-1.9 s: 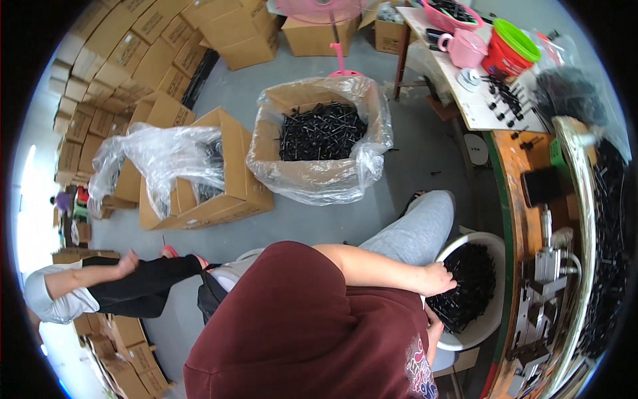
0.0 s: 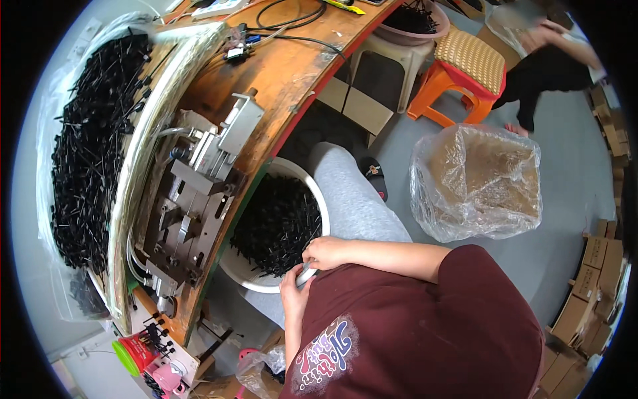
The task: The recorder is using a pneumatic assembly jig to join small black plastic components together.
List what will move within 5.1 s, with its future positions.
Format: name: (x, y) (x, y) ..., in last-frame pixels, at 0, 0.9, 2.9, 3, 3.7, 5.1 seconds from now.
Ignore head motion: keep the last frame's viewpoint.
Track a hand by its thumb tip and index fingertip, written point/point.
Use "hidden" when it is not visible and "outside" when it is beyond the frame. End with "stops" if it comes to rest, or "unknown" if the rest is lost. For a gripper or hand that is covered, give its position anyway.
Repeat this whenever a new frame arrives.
white plastic basket of black parts: (274, 226) (273, 229) (261, 253) (257, 253) (247, 244) (161, 316)
left hand: (314, 278)/(301, 266) (313, 277)/(305, 269) (311, 271)/(308, 265) (308, 271)/(304, 265) (278, 273)/(271, 263) (142, 263)/(112, 260)
right hand: (314, 267)/(310, 263) (313, 264)/(309, 260) outside outside (108, 189)/(105, 189) (99, 194)/(91, 186)

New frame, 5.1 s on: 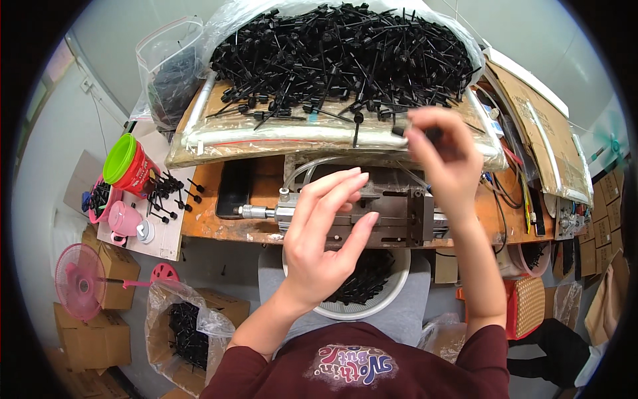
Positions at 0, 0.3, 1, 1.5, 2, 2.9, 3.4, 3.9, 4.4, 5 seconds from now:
black plastic stem with cap: (414, 131) (405, 199) (383, 269) (374, 233) (368, 214) hidden hidden hidden hidden hidden
black plastic stem with cap: hidden (406, 243) (398, 250) (432, 235) (439, 256) (396, 277) (367, 215) (367, 216) hidden hidden
black plastic stem with cap: hidden hidden (406, 215) (419, 210) (424, 228) (425, 244) (419, 230) (390, 225) (367, 211) hidden
left hand: (372, 218)/(368, 182) (394, 252)/(390, 219) (376, 279)/(380, 259) (366, 277)/(373, 261) (365, 255)/(368, 242) (378, 306)/(386, 284) (366, 257)/(368, 244) (365, 262)/(367, 249) (369, 303)/(368, 285) (336, 295)/(336, 294)
right hand: (409, 134)/(415, 122) (390, 237)/(396, 225) (394, 255)/(391, 245) (421, 234)/(427, 218) (431, 256)/(439, 242) (418, 260)/(426, 242) (417, 260)/(427, 240) (388, 257)/(391, 243) (373, 259)/(371, 246) (348, 306)/(345, 293)

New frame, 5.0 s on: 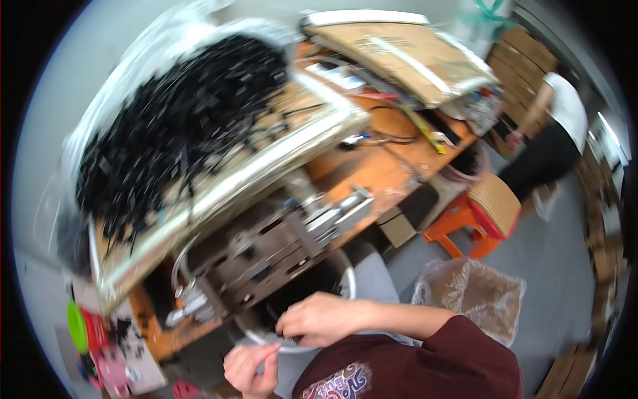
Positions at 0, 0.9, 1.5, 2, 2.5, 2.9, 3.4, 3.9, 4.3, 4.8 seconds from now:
black plastic stem with cap: (201, 192) (201, 192) (201, 192) (189, 178) (237, 240) (269, 275) hidden hidden hidden (262, 275)
left hand: (278, 347)/(278, 345) (315, 347)/(317, 333) (241, 282)/(238, 273) (188, 185)/(182, 170) (265, 288)/(257, 272) (293, 315)/(287, 302) (298, 312)/(296, 303) (294, 311)/(292, 302) (291, 311)/(287, 302) (280, 306)/(276, 297)

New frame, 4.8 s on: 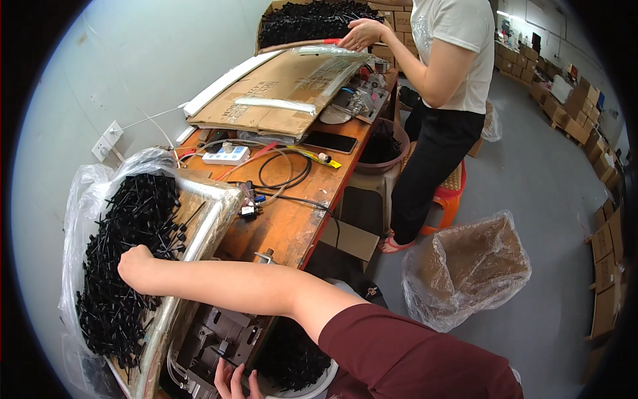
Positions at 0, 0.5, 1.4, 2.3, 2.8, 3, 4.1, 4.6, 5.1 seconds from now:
black plastic stem with cap: (222, 356) (218, 354) (227, 342) hidden hidden hidden hidden hidden hidden
black plastic stem with cap: hidden hidden hidden (229, 346) (220, 363) (216, 359) (223, 345) hidden hidden
black plastic stem with cap: hidden hidden (196, 308) (244, 347) (252, 344) (250, 342) (263, 339) (237, 351) (234, 354)
right hand: (139, 281)/(136, 276) (123, 274)/(125, 267) (189, 310)/(195, 311) (227, 354)/(239, 357) (237, 347)/(242, 348) (242, 349)/(238, 344) (259, 348)/(248, 336) (261, 376)/(248, 365) (259, 378)/(245, 369)

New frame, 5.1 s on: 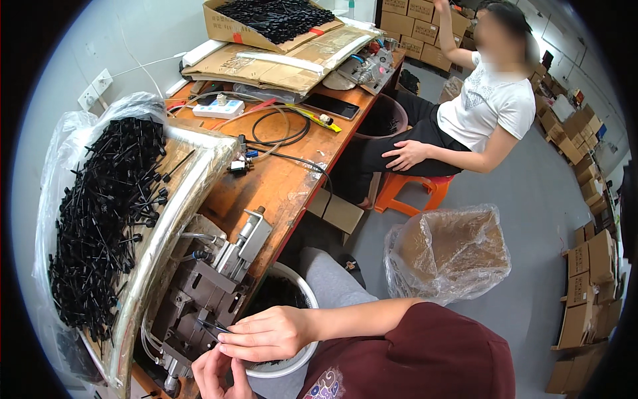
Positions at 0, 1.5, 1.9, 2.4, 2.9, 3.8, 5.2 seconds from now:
black plastic stem with cap: (211, 333) (202, 338) (202, 331) (204, 316) (203, 311) hidden hidden
black plastic stem with cap: hidden hidden hidden (262, 343) (265, 341) (221, 335) (228, 334)
black plastic stem with cap: (219, 325) (231, 321) (231, 314) (241, 304) (240, 299) (235, 299) outside
left hand: (231, 356)/(218, 347) (230, 368)/(218, 361) (233, 359)/(221, 350) (237, 337)/(225, 330) (238, 335)/(226, 329) (253, 354)/(234, 348) (256, 352)/(242, 346)
right hand: (246, 354)/(231, 344) (252, 347)/(243, 338) (251, 339)/(239, 331) (255, 324)/(243, 326) (254, 326)/(245, 326) (255, 323)/(237, 317) outside

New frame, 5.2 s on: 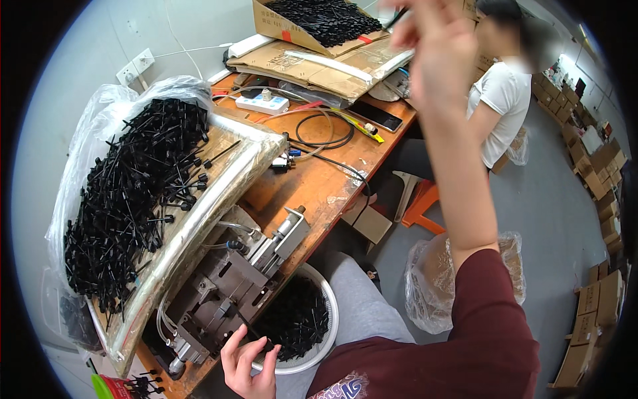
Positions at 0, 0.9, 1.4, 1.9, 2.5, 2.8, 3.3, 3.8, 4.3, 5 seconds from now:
black plastic stem with cap: (249, 327) (242, 328) (234, 323) (230, 302) (227, 311) (225, 308) (227, 303) (227, 302) hidden hidden
black plastic stem with cap: (397, 16) (294, 233) (279, 264) (299, 303) (300, 244) (302, 211) (270, 317) (249, 314) (231, 303) (221, 314)
left hand: (274, 348)/(262, 340) (266, 350)/(253, 341) (265, 347)/(251, 341) (257, 328)/(249, 322) (248, 335)/(238, 329) (252, 330)/(242, 325) (259, 330)/(248, 323) (260, 328)/(249, 321) (301, 365)/(295, 355) (299, 348)/(290, 338)
right hand: outside/(402, 2) (286, 234)/(290, 244) (283, 276)/(284, 279) (296, 317)/(278, 306) (459, 20)/(436, 15) (301, 221)/(302, 227) (286, 343)/(255, 317) (273, 334)/(259, 326) (264, 327)/(254, 323) (259, 343)/(252, 336)

